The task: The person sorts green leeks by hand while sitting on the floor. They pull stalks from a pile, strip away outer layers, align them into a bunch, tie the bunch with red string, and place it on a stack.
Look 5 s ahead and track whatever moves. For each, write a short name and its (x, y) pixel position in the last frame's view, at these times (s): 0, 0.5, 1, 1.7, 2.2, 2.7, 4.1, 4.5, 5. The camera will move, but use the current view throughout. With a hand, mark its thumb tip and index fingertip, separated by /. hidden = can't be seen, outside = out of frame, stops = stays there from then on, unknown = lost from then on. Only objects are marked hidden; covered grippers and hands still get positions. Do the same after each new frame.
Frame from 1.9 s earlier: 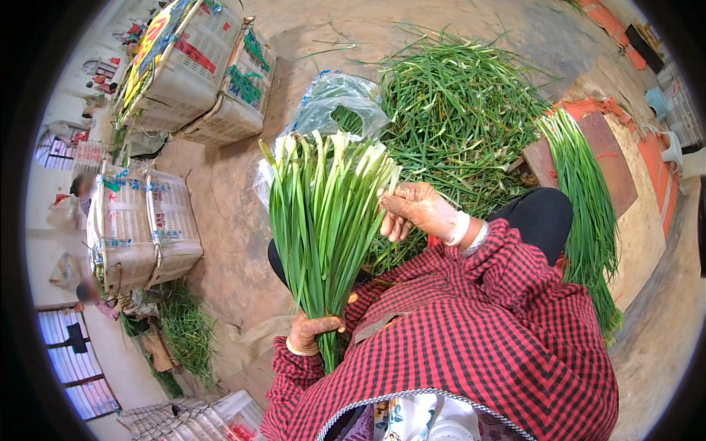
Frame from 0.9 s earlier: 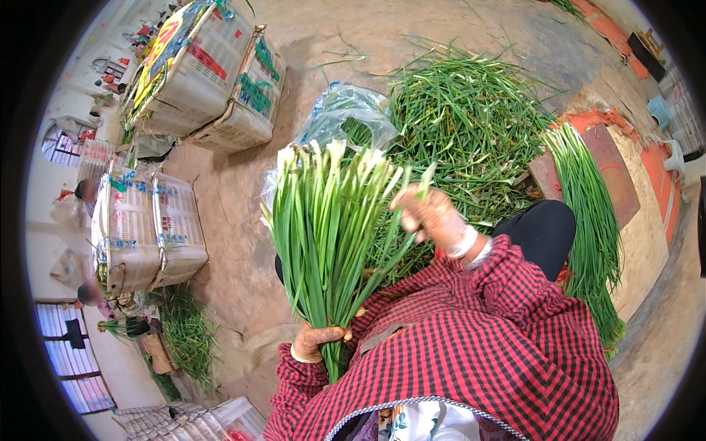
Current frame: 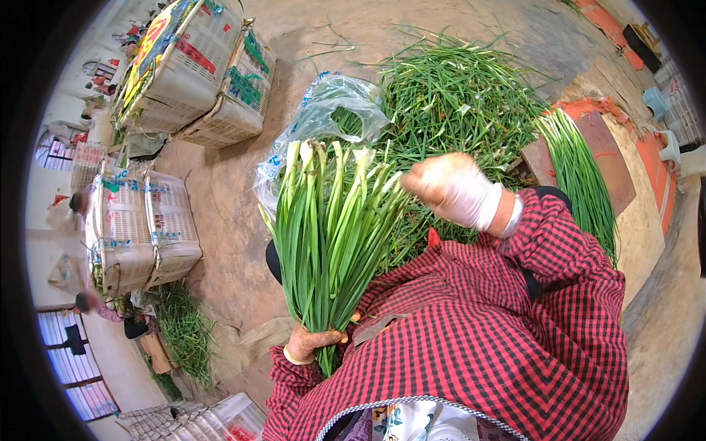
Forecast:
bunch of green leeks: (327, 243) (334, 242) (333, 246) (347, 248) (356, 262) (347, 254) (356, 262) (363, 261) (365, 268)
left hand: (339, 337)/(344, 305) (340, 339)/(347, 307) (345, 332)/(348, 304) (347, 334)/(347, 302) (347, 340)/(347, 312) (336, 343)/(344, 308) (339, 349)/(342, 315) stops
right hand: (427, 185)/(415, 179) (415, 183)/(419, 176) (456, 125)/(453, 122) (465, 124)/(465, 121) (417, 221)/(416, 214) (473, 151)/(472, 131) (450, 127)/(442, 128) (419, 179)/(413, 162) (470, 128)/(471, 116)

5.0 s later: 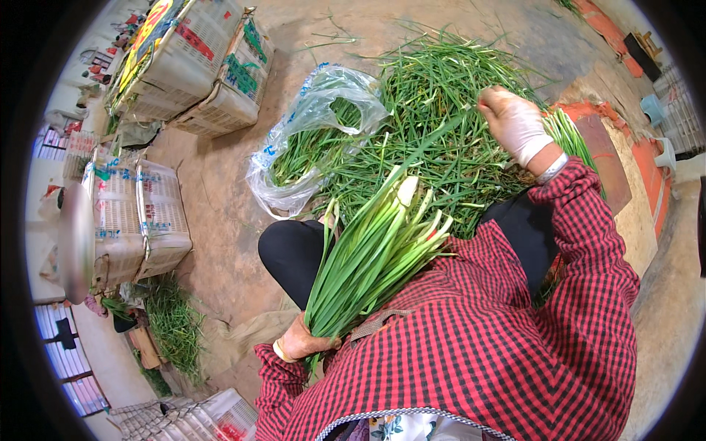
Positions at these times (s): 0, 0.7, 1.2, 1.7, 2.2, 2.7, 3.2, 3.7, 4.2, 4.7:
bunch of green leeks: (362, 262) (347, 247) (357, 263) (366, 265) (343, 251) (352, 248) (332, 245) (355, 265) (355, 250) (342, 246)
left hand: (337, 343)/(341, 314) (332, 330)/(333, 310) (338, 343)/(343, 317) (339, 337)/(345, 316) (310, 312)/(306, 284) (317, 314)/(316, 287) (289, 300)/(287, 274) (295, 300)/(303, 280) (296, 296)/(302, 275) (284, 298)/(292, 276)
right hand: (474, 122)/(475, 110) (504, 101)/(500, 96) (406, 219)/(412, 199) (411, 247)/(423, 232) (457, 212)/(454, 202) (416, 228)/(414, 211) (471, 192)/(470, 185) (377, 209)/(371, 196) (443, 194)/(428, 162) (494, 154)/(494, 125)

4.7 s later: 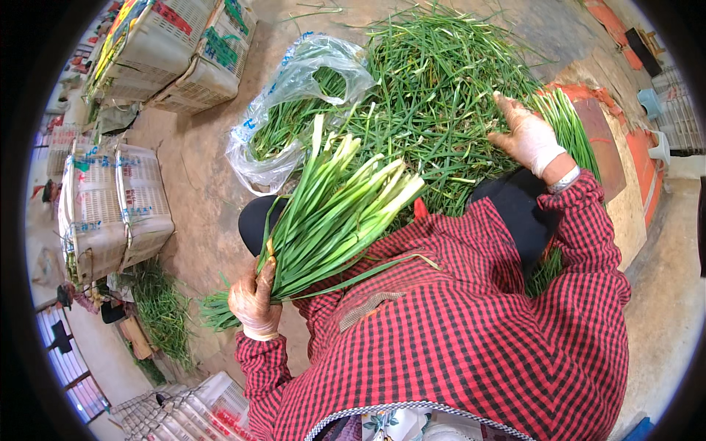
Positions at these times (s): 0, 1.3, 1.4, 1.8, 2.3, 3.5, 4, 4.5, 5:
bunch of green leeks: (325, 224) (372, 265) (373, 263) (379, 265) (377, 263) (357, 215) (304, 192) (295, 177) (291, 158)
left hand: (265, 282)/(272, 259) (299, 289)/(308, 279) (301, 289)/(309, 281) (306, 287)/(315, 280) (309, 286)/(319, 275) (300, 277)/(295, 252) (308, 291)/(304, 262) (309, 283)/(303, 243) (310, 272)/(306, 233)
right hand: (490, 128)/(491, 98) (409, 220)/(404, 207) (419, 201)/(419, 189) (401, 213)/(407, 213) (468, 110)/(464, 106) (443, 183)/(425, 139) (475, 144)/(476, 115) (407, 116)/(404, 95) (376, 288)/(378, 279)

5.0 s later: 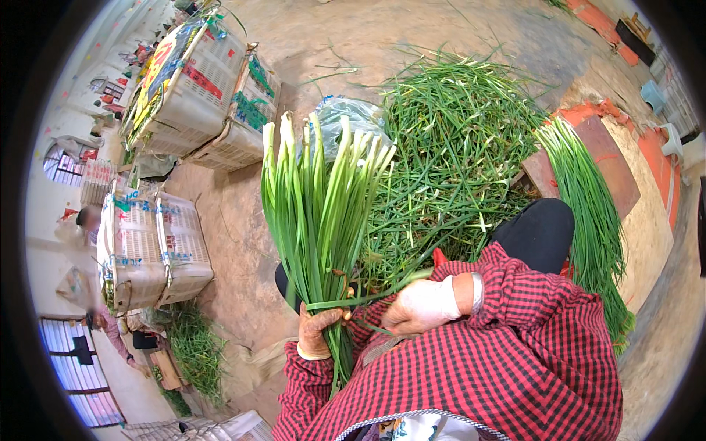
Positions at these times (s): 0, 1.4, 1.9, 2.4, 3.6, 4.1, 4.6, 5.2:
bunch of green leeks: (320, 220) (439, 169) (433, 177) (424, 180) (437, 198) (413, 232) (453, 244) (372, 212)
left hand: (338, 313)/(335, 282) (401, 132)/(374, 111) (380, 141)/(379, 144) (366, 137)/(358, 136) (362, 174)/(380, 142) (366, 170)/(392, 119) (367, 148)/(388, 119) (259, 155)/(270, 140)
right hand: (394, 327)/(397, 319) (455, 229)/(441, 187) (450, 236)/(435, 193) (442, 234)/(430, 192) (462, 253)/(447, 221) (446, 274)/(422, 263) (363, 186)/(339, 125) (406, 185)/(393, 172)

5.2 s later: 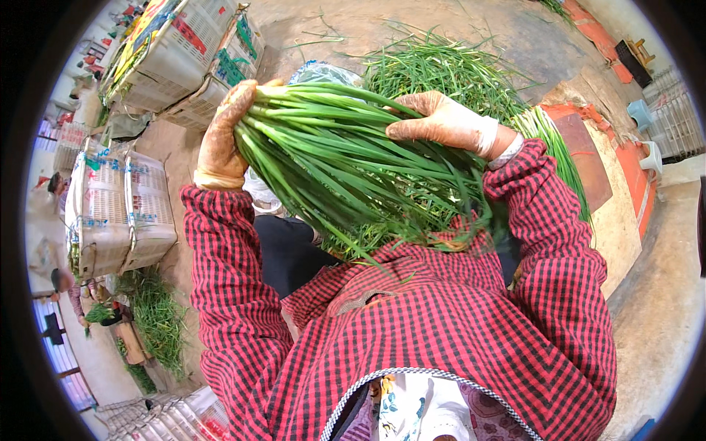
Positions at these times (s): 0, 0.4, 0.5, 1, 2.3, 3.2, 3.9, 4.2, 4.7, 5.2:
bunch of green leeks: (347, 160) (276, 179) (276, 201) (271, 237) (271, 266) (268, 262) (269, 262) (271, 251) (247, 209) (268, 206)
left hand: (241, 92)/(254, 80) (155, 175)/(161, 161) (140, 219)/(142, 207) (136, 286)/(133, 277) (134, 321)/(133, 323) (137, 313)/(136, 315) (144, 320)/(137, 311) (132, 301)/(126, 286) (142, 267)/(140, 258) (170, 229)/(172, 220)
right hand: (385, 135)/(372, 124) (378, 222)/(347, 189) (398, 247)/(373, 223) (345, 179)/(335, 163) (306, 232)/(302, 232) (291, 238)/(286, 231) (299, 228)/(299, 226) (331, 195)/(333, 187) (444, 166)/(452, 138) (390, 153)/(384, 120)

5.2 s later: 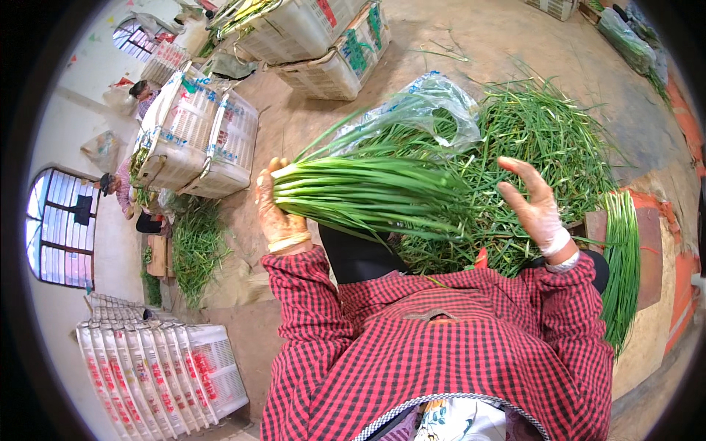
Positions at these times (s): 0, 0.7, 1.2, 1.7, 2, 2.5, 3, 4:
bunch of green leeks: (370, 193) (364, 186) (445, 230) (501, 244) (518, 236) (690, 144) (626, 258) (638, 277)
left hand: (265, 174)/(269, 167) (255, 154)/(258, 140) (390, 144)/(399, 130) (493, 167)/(502, 139) (503, 156)/(503, 126) unknown
right hand: (501, 190)/(506, 158) (535, 172)/(535, 158) (474, 173)/(474, 162) (536, 136)/(531, 124) (541, 137)/(549, 98) unknown

